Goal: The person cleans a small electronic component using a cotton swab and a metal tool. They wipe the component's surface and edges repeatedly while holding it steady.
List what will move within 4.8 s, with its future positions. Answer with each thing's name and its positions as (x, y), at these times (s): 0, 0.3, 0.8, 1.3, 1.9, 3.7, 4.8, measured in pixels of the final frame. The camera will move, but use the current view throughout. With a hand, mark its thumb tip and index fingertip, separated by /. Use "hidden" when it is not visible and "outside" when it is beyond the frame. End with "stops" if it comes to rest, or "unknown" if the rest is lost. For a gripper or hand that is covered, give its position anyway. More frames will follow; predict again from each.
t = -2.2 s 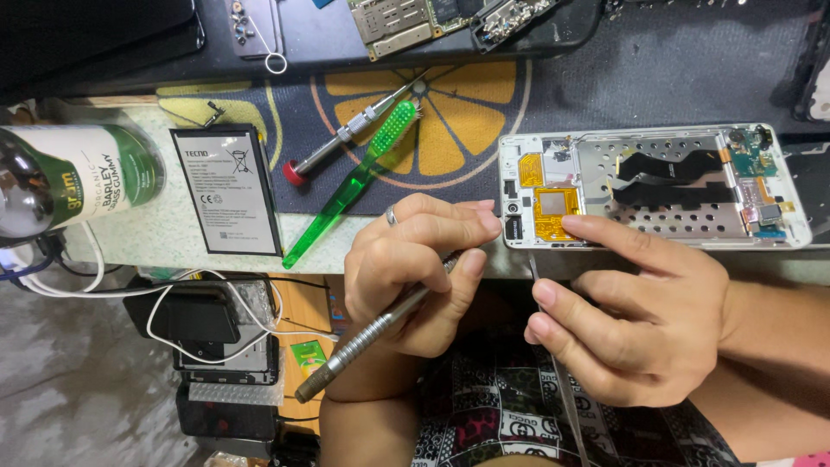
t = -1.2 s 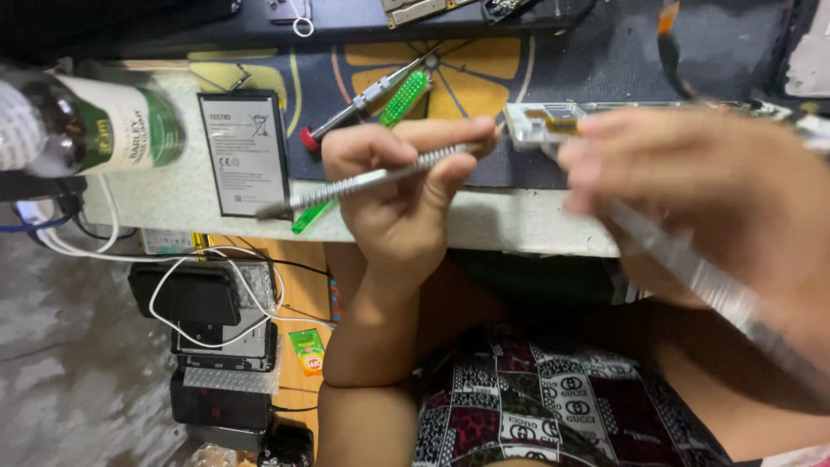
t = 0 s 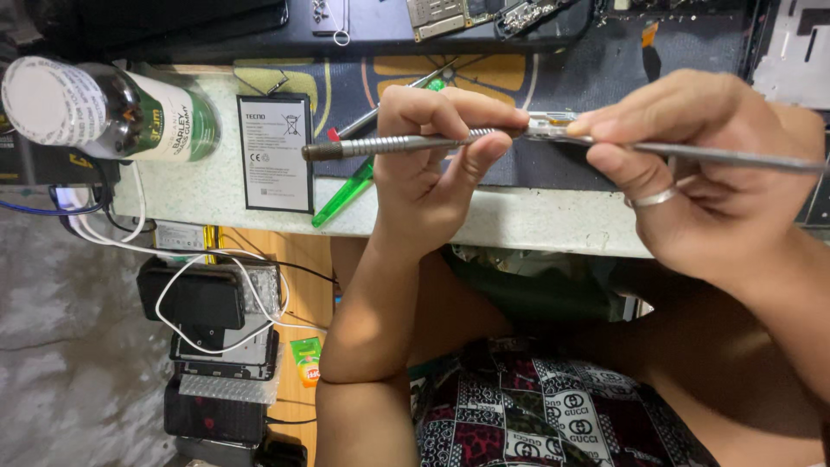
white opened smartphone frame: (635, 127) (632, 123) (628, 124) (608, 116) (595, 119) (581, 99) (577, 107)
ribbed metal craft knife: (405, 143) (407, 137) (409, 128) (405, 89) (402, 106) hidden hidden
thin metal tweezers: (694, 153) (697, 147) (698, 147) (673, 88) (674, 114) hidden hidden
left hand: (501, 144)/(454, 131) (501, 138)/(456, 126) (496, 131)/(453, 121) (493, 101)/(451, 90) (472, 104)/(438, 102) (453, 85)/(447, 80) (458, 83)/(461, 84)
right hand: (600, 146)/(621, 133) (604, 142)/(626, 127) (603, 142)/(629, 127) (605, 97)/(614, 88) (612, 117)/(627, 91) (629, 58)/(604, 75) unknown

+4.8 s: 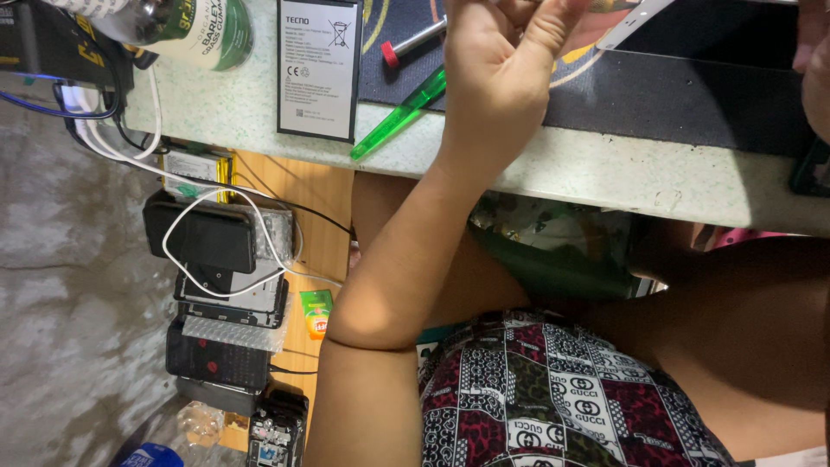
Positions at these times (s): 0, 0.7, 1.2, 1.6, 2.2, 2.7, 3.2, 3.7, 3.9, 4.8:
white opened smartphone frame: (720, 31) (718, 32) (726, 39) (741, 40) (769, 40) (803, 31) outside outside outside outside
ribbed metal craft knife: hidden hidden (492, 19) (505, 38) (500, 30) (508, 17) (630, 130) outside outside outside
left hand: outside outside (587, 25)/(535, 14) (602, 31)/(552, 13) (616, 16)/outside (603, 28)/(554, 6) outside/(780, 37) outside outside outside

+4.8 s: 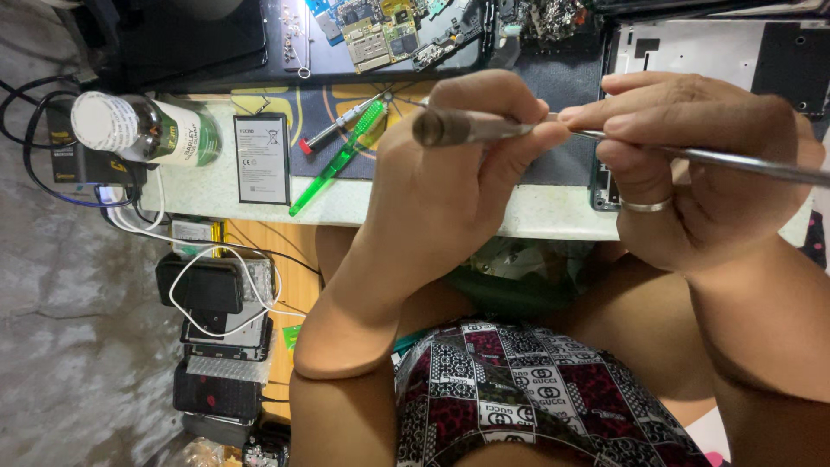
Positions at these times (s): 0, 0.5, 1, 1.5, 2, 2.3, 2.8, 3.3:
white opened smartphone frame: (550, 118) (552, 128) (550, 138) (542, 139) (563, 124) (564, 119) (561, 118) (553, 116)
ribbed metal craft knife: (473, 127) (413, 167) (435, 240) (458, 176) (459, 182) (464, 183) (480, 143) (476, 129)
thin metal tweezers: (707, 156) (705, 124) (702, 129) (699, 133) (653, 265) (649, 300) (752, 145) (717, 169)
left hand: (556, 139)/(516, 120) (530, 151)/(483, 135) (547, 192)/(492, 199) (557, 172)/(515, 160) (565, 154)/(527, 142) (568, 149)/(528, 136) (563, 141)/(515, 129) (564, 135)/(512, 124)
right hand: (604, 138)/(614, 120) (627, 121)/(665, 93) (633, 135)/(656, 100) (617, 143)/(652, 114) (580, 203)/(603, 183) (579, 213)/(605, 184) (667, 166)/(692, 126) (622, 158)/(634, 138)

